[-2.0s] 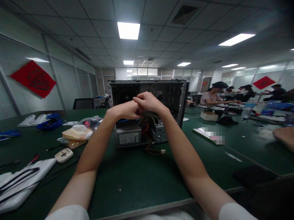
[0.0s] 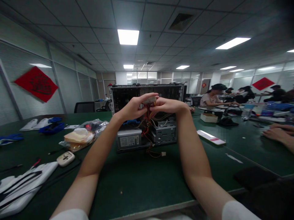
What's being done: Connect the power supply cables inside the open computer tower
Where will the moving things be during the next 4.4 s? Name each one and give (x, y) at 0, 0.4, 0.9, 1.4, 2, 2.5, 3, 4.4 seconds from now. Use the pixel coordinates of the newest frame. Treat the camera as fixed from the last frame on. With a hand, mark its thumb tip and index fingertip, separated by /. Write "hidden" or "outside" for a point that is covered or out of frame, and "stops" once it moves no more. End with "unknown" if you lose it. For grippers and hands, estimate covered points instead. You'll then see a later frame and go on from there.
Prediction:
left hand: (146, 109)/(158, 95) (144, 100)/(148, 92) (151, 108)/(151, 108) (152, 112)/(152, 111) (147, 114)/(146, 114) (149, 112)/(148, 112) (149, 108)/(148, 107) (150, 111)/(150, 109)
right hand: (149, 112)/(147, 116) (147, 106)/(149, 112) (152, 111)/(151, 116) (154, 115)/(153, 119) (151, 117)/(150, 120) (151, 115)/(147, 118) (151, 112)/(149, 117) (153, 113)/(150, 119)

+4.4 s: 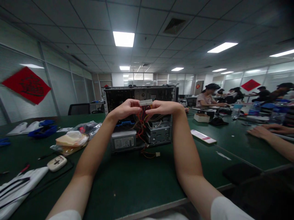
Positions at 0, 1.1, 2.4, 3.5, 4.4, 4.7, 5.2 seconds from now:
multicolored power cable bundle with wide white connector: (146, 106) (143, 105) (121, 114) (121, 116) (130, 111) (133, 113) (135, 109)
left hand: (143, 112)/(144, 110) (140, 111)/(140, 114) (95, 115)/(95, 114) (109, 116)/(109, 117) (123, 122)/(126, 121) (131, 116)/(131, 117) (135, 109)/(138, 102)
right hand: (145, 115)/(144, 121) (143, 111)/(141, 117) (123, 115)/(126, 117) (121, 115)/(122, 116) (127, 99)/(129, 108) (128, 97)/(131, 105) (133, 104)/(135, 114)

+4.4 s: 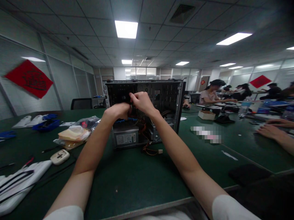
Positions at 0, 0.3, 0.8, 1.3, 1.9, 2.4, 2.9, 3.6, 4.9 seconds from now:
multicolored power cable bundle with wide white connector: (132, 107) (135, 109) (137, 104) (139, 102) (144, 100) stops
left hand: (125, 117)/(128, 116) (133, 112)/(133, 113) (137, 105)/(141, 98) (138, 103)/(143, 92) (139, 105)/(146, 95) (141, 110)/(151, 95) (139, 107)/(149, 95) (142, 109)/(150, 97) (142, 106)/(151, 95)
right hand: (129, 94)/(131, 103) (130, 92)/(133, 100) (135, 99)/(137, 109) (140, 103)/(139, 108) (145, 100)/(146, 106) (145, 103)/(149, 109) (142, 103)/(148, 109) (143, 104)/(144, 109) (143, 103)/(147, 109)

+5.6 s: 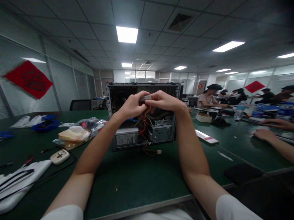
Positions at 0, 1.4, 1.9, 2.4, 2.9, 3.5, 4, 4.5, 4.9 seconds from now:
multicolored power cable bundle with wide white connector: (147, 102) (146, 103) (145, 103) (146, 101) (145, 101) (143, 102) (142, 103) (139, 103) (136, 101)
left hand: (146, 106)/(152, 98) (146, 108)/(152, 98) (146, 108)/(152, 97) (144, 102)/(151, 95) (144, 105)/(150, 98) (142, 106)/(150, 98) (142, 110)/(151, 99) (141, 109)/(148, 97) (138, 105)/(143, 96)
right hand: (145, 104)/(148, 109) (147, 104)/(146, 108) (146, 104)/(147, 109) (144, 101)/(149, 107) (143, 101)/(147, 107) (142, 103)/(145, 108) (142, 103)/(145, 109) (140, 101)/(144, 108) (137, 101)/(139, 107)

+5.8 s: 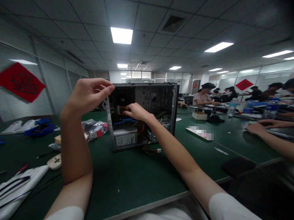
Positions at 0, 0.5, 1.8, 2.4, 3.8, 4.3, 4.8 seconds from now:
multicolored power cable bundle with wide white connector: (121, 110) (122, 112) (121, 112) (121, 113) hidden hidden (130, 111)
left hand: (114, 90)/(115, 90) (109, 92)/(112, 94) (114, 92)/(114, 96) (120, 94)/(120, 98) (132, 104)/(133, 104) (122, 107)/(134, 104) (126, 116)/(127, 116)
right hand: (123, 112)/(126, 114) (122, 113)/(125, 113) (123, 113)/(125, 113) (121, 111)/(122, 113) (120, 110)/(119, 111) (121, 109)/(122, 109) (131, 109)/(131, 111)

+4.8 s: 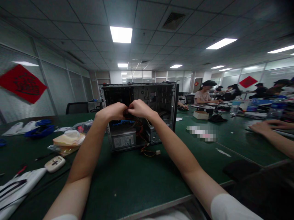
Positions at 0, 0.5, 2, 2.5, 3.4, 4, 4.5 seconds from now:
multicolored power cable bundle with wide white connector: (128, 112) (127, 113) (139, 103) (141, 101) (141, 101) stops
left hand: (124, 118)/(125, 117) (125, 120)/(125, 120) (134, 111)/(147, 95) (140, 107)/(144, 100) (140, 106)/(143, 101) (140, 106)/(143, 101) (143, 107)/(145, 102)
right hand: (129, 110)/(129, 112) (129, 114)/(131, 117) (139, 113)/(141, 118) (141, 109)/(143, 114) (139, 111)/(139, 112) (140, 110)/(142, 113) (142, 110)/(143, 114)

